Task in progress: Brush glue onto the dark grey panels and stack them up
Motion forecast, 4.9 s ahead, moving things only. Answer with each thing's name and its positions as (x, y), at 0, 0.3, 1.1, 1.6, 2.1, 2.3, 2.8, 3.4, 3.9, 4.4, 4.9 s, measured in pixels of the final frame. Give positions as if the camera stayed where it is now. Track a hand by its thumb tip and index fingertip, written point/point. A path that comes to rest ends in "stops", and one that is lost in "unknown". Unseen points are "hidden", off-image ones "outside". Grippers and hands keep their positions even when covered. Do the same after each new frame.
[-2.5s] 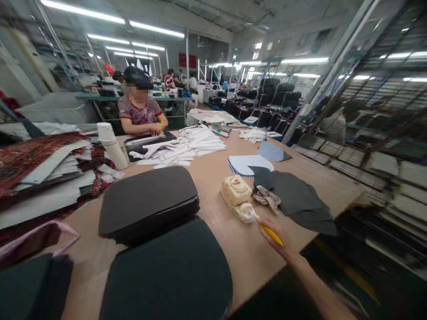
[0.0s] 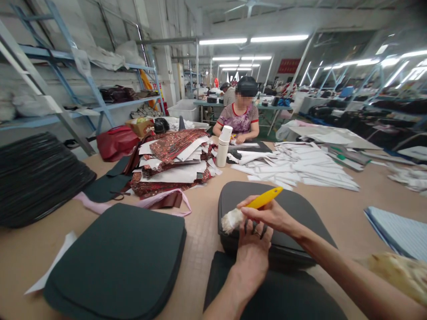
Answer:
yellow-handled glue brush: (252, 207) (248, 194) (260, 169) (265, 168) (333, 182) (337, 181) (363, 218) (421, 283) (281, 240) (329, 246) outside
left hand: (271, 243)/(273, 228) (271, 244)/(273, 227) (270, 242)/(271, 225) (269, 240)/(271, 225) (258, 233)/(272, 223) (259, 233)/(273, 223) (256, 231)/(275, 223) (236, 214)/(243, 203) (218, 217)/(226, 201) (221, 217)/(228, 202) (263, 236)/(268, 217)
right hand: (242, 210)/(239, 209) (238, 198)/(236, 197) (250, 167)/(250, 169) (259, 170)/(257, 170) (323, 180)/(318, 182) (328, 179)/(322, 181) (352, 212)/(342, 211) (384, 262)/(365, 252) (262, 231)/(260, 234) (313, 238)/(308, 243) (423, 248)/(413, 258)

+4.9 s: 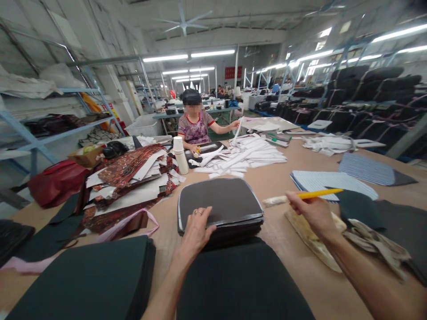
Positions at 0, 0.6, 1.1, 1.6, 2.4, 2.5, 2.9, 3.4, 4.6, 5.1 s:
yellow-handled glue brush: (302, 196) (208, 169) (215, 167) (242, 166) (295, 182) (298, 186) (331, 224) (371, 291) outside outside
dark grey panel: (219, 201) (219, 201) (219, 201) (219, 201) (238, 194) (239, 201) (230, 213) (230, 244) (246, 315) (246, 316)
left hand: (208, 226)/(211, 209) (204, 226)/(213, 224) (203, 227)/(213, 223) (202, 228)/(213, 223) (201, 208)/(205, 209) (204, 217)/(207, 219) (156, 265)/(154, 240) (159, 309)/(162, 261) unknown
right hand: (286, 195)/(288, 202) (202, 171)/(201, 170) (210, 170)/(209, 170) (236, 168)/(237, 170) (275, 195)/(274, 171) (279, 198)/(277, 172) (292, 222)/(295, 208) (314, 275)/(309, 248) outside/(308, 293) outside/(309, 297)

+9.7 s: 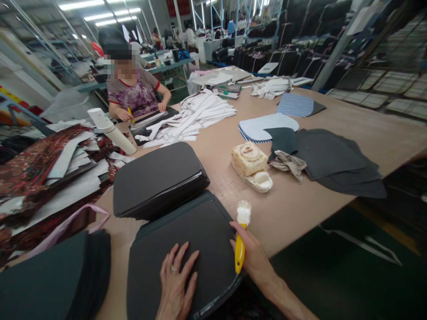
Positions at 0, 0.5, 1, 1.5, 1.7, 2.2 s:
dark grey panel: (183, 267) (186, 256) (189, 247) (192, 239) stops
left hand: (187, 271)/(197, 253) (183, 235)/(183, 215) (185, 235)/(184, 209) (186, 234)/(181, 206) stops
right hand: (235, 240)/(229, 224) (234, 241)/(230, 226) (234, 248)/(230, 232) (235, 241)/(231, 229) (235, 241)/(231, 229) (236, 245)/(230, 231)

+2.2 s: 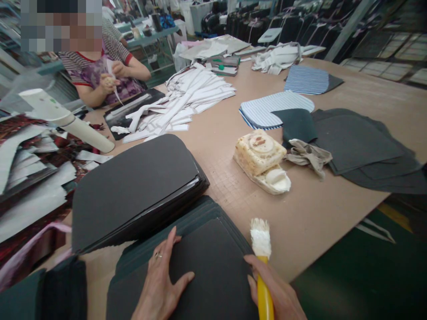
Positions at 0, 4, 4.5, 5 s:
yellow-handled glue brush: (263, 271) hidden hidden (245, 255)
dark grey panel: (190, 284) outside outside (183, 311)
left hand: (184, 267)/(173, 230) outside outside outside

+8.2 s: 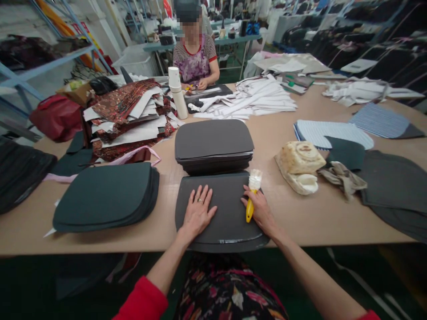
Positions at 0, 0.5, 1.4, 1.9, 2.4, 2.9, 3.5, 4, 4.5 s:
yellow-handled glue brush: (252, 196) (253, 195) (303, 212) (269, 237) (279, 245) (282, 198) (307, 171) (267, 176) (261, 176)
dark grey panel: (222, 210) (224, 214) (223, 210) (221, 215) (222, 218) (227, 188) (232, 158) hidden hidden
green-backed red-brown leather panel: (216, 182) (216, 182) (216, 182) (216, 182) (217, 183) (221, 196) (216, 176) (220, 213) (223, 214)
left hand: (215, 205)/(212, 190) (215, 215)/(212, 199) (209, 214)/(205, 198) (201, 246)/(218, 227) (197, 242)/(208, 239) (196, 200)/(197, 200) (187, 169)/(189, 169) (205, 186)/(200, 189) (202, 186)/(205, 185)
right hand: (242, 199)/(240, 196) (245, 198)/(244, 197) (284, 208)/(284, 204) (262, 257)/(256, 234) (275, 245)/(261, 239) (267, 204)/(263, 192) (281, 178)/(278, 163) (256, 182)/(256, 170) (251, 181)/(250, 171)

